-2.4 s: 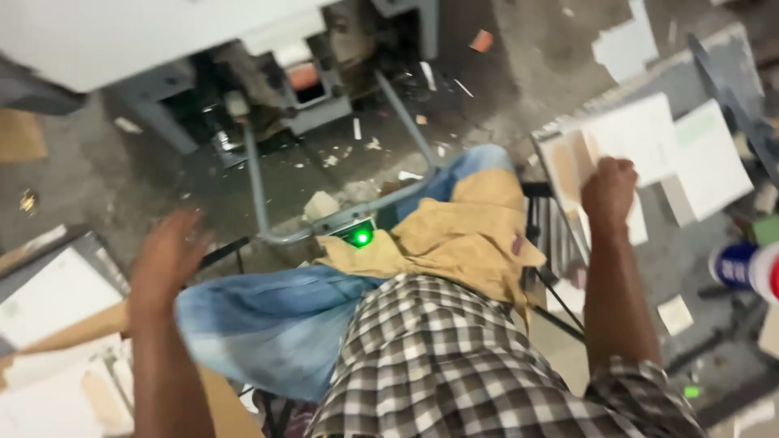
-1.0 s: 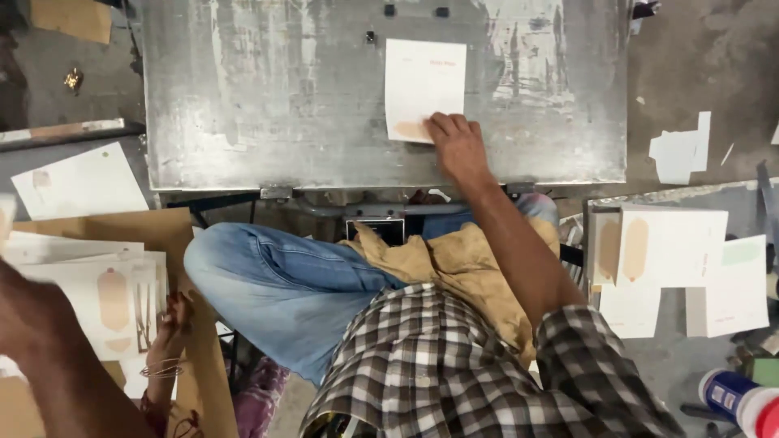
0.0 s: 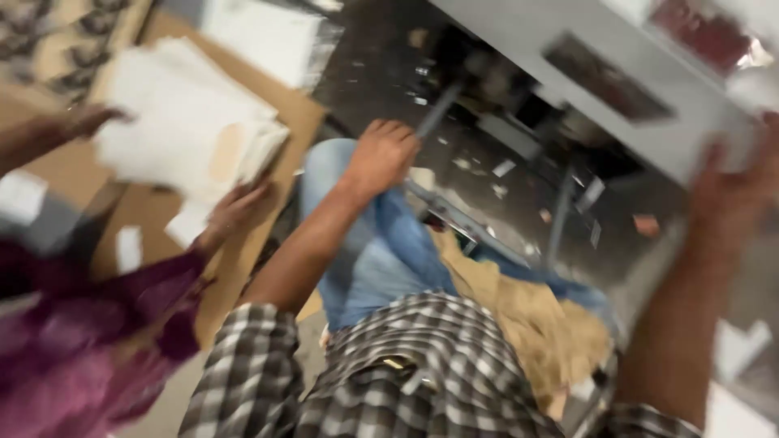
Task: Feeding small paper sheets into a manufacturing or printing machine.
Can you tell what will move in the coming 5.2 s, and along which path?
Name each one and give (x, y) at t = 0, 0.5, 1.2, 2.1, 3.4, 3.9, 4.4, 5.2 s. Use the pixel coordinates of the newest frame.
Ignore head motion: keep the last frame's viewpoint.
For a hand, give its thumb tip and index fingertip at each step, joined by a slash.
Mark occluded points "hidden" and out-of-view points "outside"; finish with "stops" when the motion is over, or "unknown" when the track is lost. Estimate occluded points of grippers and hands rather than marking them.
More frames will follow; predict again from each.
white printed paper sheet: hidden hidden hidden (656, 140) (237, 143) hidden hidden (242, 129)
white printed paper sheet: outside outside outside outside (751, 115) hidden hidden hidden
left hand: (413, 153)/(414, 148) (468, 191)/(464, 185) (474, 187)/(482, 181) (612, 170)/(624, 166) (281, 175)/(267, 165) unknown
right hand: (710, 167)/(744, 145) (695, 392)/(764, 422) (680, 435)/(698, 433) outside/(755, 434) (659, 137)/(707, 105) (699, 334)/(739, 337) (671, 420)/(709, 429) outside

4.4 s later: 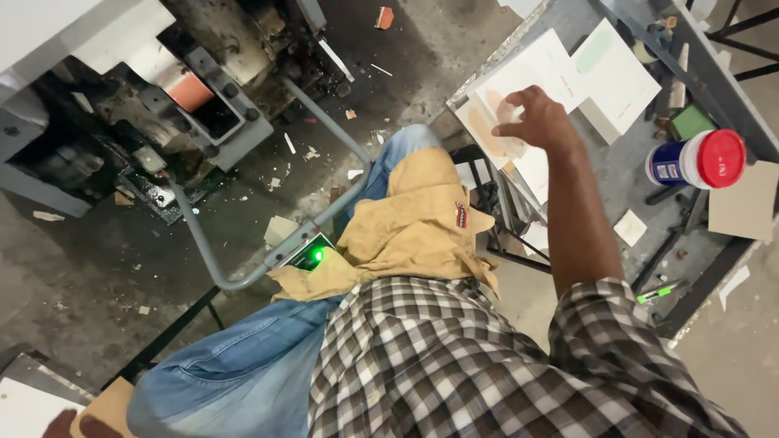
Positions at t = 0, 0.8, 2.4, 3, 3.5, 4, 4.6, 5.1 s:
white printed paper sheet: (531, 83) (546, 94) (163, 120) hidden hidden hidden (122, 82) (109, 142)
white printed paper sheet: hidden hidden (528, 98) (528, 98) (541, 90) (524, 93) (547, 89) (365, 31)
right hand: (495, 135)/(511, 103) (529, 121)/(523, 114) (235, 160)/(214, 121) (250, 88)/(233, 58) (497, 136)/(528, 101) (506, 133)/(516, 107) (532, 116)/(524, 107) (414, 95)/(397, 79)

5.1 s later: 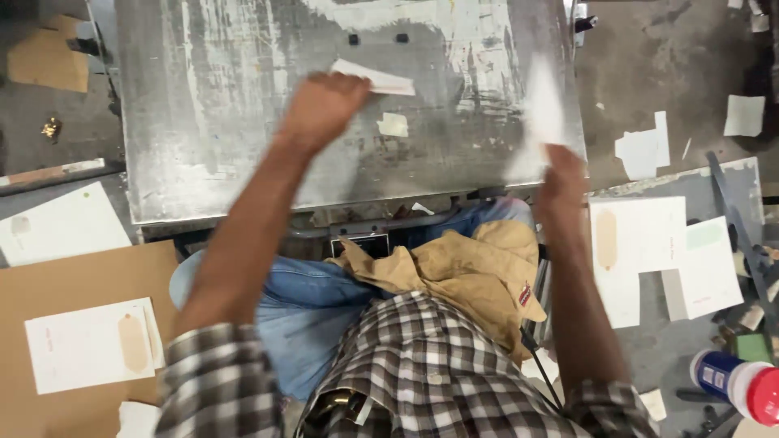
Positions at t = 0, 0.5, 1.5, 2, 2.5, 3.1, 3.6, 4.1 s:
white printed paper sheet: (371, 80) outside hidden hidden hidden (99, 341) stops
white printed paper sheet: (544, 103) (386, 85) hidden hidden hidden (383, 23) (379, 100) (43, 272)
white printed paper sheet: (638, 236) (638, 236) (638, 236) (651, 218) (642, 221) (663, 229) (596, 128) (389, 95)
left hand: (348, 97)/(359, 87) (28, 331)/(34, 333) unknown
right hand: (551, 169)/(543, 150) (410, 134)/(393, 116) (443, 122)/(448, 105) (587, 240)/(623, 227) (597, 239)/(614, 225) (635, 238)/(633, 231) (601, 174)/(595, 161) (412, 144)/(396, 127)

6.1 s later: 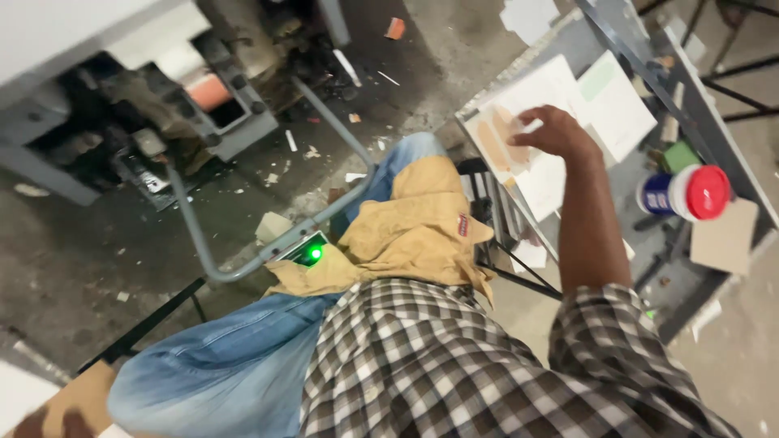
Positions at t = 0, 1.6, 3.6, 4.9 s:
white printed paper sheet: (536, 109) (206, 114) hidden (128, 203)
white printed paper sheet: hidden (537, 126) (547, 118) (286, 109)
left hand: (74, 391)/(45, 399) outside (75, 394)/(59, 396) (151, 238)/(156, 225)
right hand: (514, 143)/(524, 122) (277, 139)/(249, 132) (519, 150)/(530, 127) (352, 138)/(326, 130)

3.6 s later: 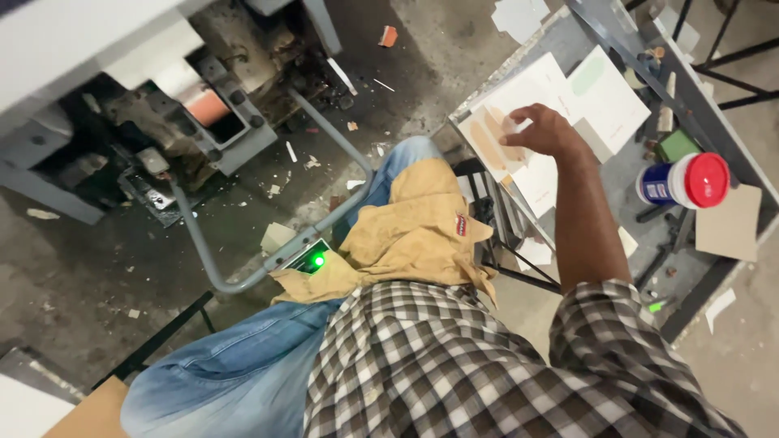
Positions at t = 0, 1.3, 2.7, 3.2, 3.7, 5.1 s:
white printed paper sheet: hidden (125, 215) hidden hidden hidden outside
white printed paper sheet: (528, 107) (271, 113) hidden hidden hidden outside
white printed paper sheet: hidden (508, 106) (508, 106) (544, 91) (529, 97) (200, 147)
left hand: (87, 409)/(72, 412) (142, 254)/(146, 241) unknown
right hand: (505, 141)/(515, 117) (334, 142)/(308, 136) (318, 113)/(313, 86) (505, 137)/(524, 107) (512, 134)/(519, 111) (301, 157)/(273, 151)

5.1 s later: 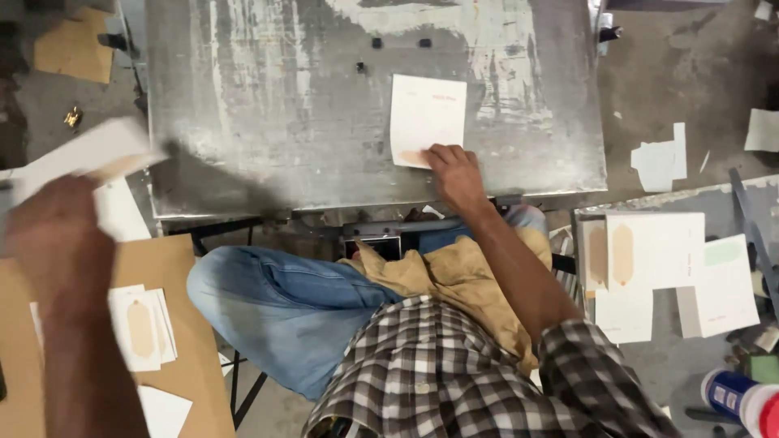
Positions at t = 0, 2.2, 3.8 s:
white printed paper sheet: (91, 156) hidden (110, 328)
white printed paper sheet: (428, 120) hidden (20, 226)
white printed paper sheet: (655, 251) (653, 242) (408, 106)
left hand: (109, 215)/(123, 199) (148, 260)/(137, 247) (43, 293)/(47, 276)
right hand: (441, 171)/(424, 154) (603, 260)/(622, 242) (425, 157)/(408, 139)

